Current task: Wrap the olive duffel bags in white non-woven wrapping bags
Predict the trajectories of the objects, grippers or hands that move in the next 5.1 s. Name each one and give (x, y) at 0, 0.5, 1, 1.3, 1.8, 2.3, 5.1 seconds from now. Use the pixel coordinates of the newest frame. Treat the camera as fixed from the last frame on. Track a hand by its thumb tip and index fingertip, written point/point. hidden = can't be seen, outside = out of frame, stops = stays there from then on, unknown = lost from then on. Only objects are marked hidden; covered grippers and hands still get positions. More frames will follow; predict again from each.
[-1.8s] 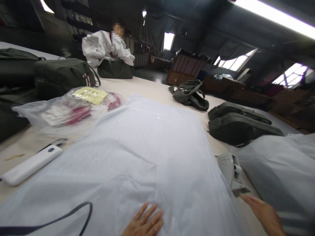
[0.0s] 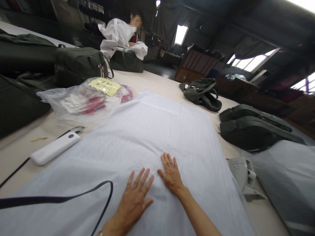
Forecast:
left hand: (151, 196)/(154, 178) (145, 150)/(143, 139) (152, 214)/(157, 187) outside outside outside outside
right hand: (159, 170)/(160, 156) (161, 151)/(164, 141) (181, 192)/(181, 172) outside outside outside (234, 223)/(229, 216)

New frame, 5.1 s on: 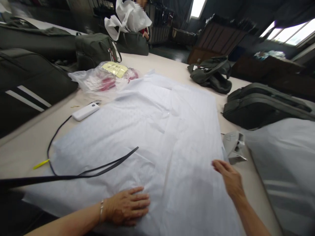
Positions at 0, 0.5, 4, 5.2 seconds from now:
left hand: (136, 226)/(149, 214) (135, 229)/(146, 216) (141, 214)/(153, 206) (142, 214)/(150, 206)
right hand: (205, 165)/(205, 164) (158, 163)/(158, 159) unknown

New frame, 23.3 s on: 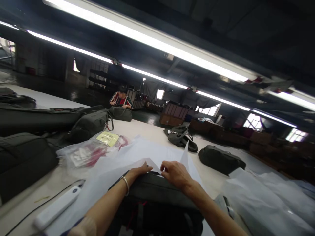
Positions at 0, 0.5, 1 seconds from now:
olive duffel bag with white stripes: (156, 202) (154, 217) (149, 219)
white non-woven wrapping bag: (143, 156) (140, 167) (143, 169)
right hand: (164, 173)/(161, 171) (171, 170)/(170, 168) (175, 160)/(174, 160)

